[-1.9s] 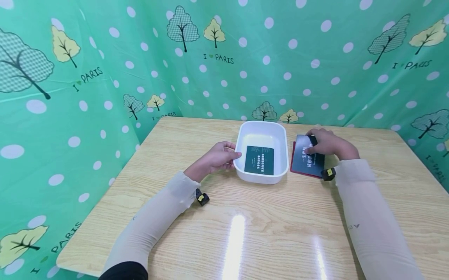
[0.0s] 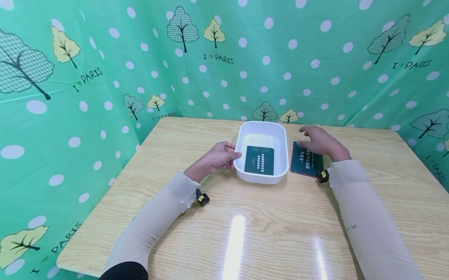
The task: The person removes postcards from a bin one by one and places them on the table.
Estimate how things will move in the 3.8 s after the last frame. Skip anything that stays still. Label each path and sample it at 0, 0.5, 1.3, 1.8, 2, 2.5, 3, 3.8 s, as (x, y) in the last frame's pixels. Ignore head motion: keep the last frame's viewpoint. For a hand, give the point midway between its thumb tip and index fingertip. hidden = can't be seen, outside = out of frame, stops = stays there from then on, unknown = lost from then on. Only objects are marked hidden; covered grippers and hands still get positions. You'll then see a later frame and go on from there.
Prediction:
right hand: (297, 136) (282, 127) (262, 142) (257, 150) (257, 151) stops

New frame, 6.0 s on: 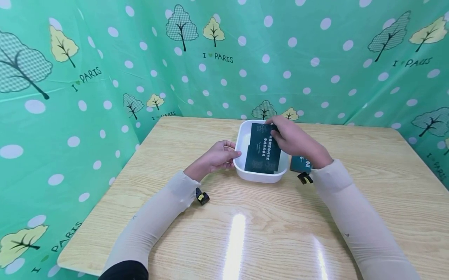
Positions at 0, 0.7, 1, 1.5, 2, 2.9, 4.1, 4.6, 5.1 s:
dark green postcard with small vertical white text: (265, 145) (272, 134) (278, 127) (299, 117) (313, 122) (311, 147) (306, 156) stops
right hand: (267, 128) (281, 115) (289, 108) (314, 98) (327, 100) (316, 127) (305, 145) stops

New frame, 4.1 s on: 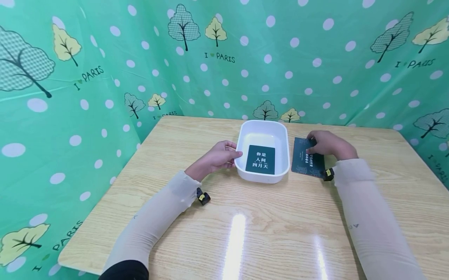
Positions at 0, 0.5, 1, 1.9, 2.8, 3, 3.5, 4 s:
right hand: (306, 145) (306, 147) (306, 148) (292, 133) (269, 134) (265, 138) (258, 150) (258, 156)

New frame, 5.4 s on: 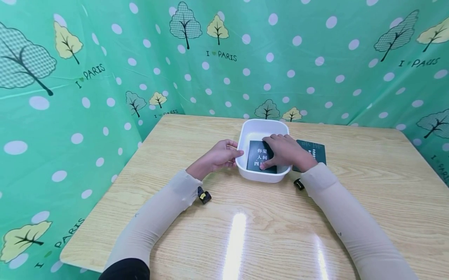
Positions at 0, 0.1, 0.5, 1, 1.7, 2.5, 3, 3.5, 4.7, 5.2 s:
dark green postcard with large white characters: (262, 157) (262, 157) (263, 155) (264, 153) (267, 137) (293, 121) (311, 122) (317, 133) (311, 155) (309, 158)
right hand: (260, 153) (260, 153) (261, 148) (267, 135) (275, 118) (307, 99) (326, 98) (329, 109) (310, 137) (307, 144)

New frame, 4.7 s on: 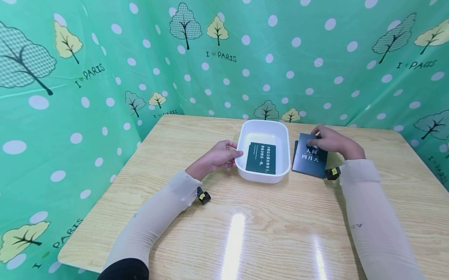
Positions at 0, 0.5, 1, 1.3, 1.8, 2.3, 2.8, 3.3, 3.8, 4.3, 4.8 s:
right hand: (309, 138) (306, 145) (304, 146) (304, 147) (303, 145) (291, 131) (274, 130) (265, 138) (260, 149) (260, 153) (260, 155)

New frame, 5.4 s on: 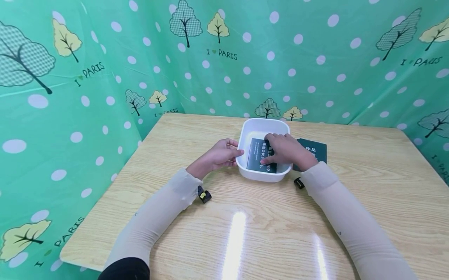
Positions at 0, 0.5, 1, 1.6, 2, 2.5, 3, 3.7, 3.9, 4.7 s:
dark green postcard with long vertical white text: (262, 156) (262, 154) (262, 153) (264, 152) (268, 141) (278, 125) (301, 115) (321, 122) (318, 132) (315, 149)
right hand: (261, 151) (261, 147) (259, 140) (265, 134) (275, 122) (291, 108) (318, 98) (338, 102) (334, 107) (324, 128)

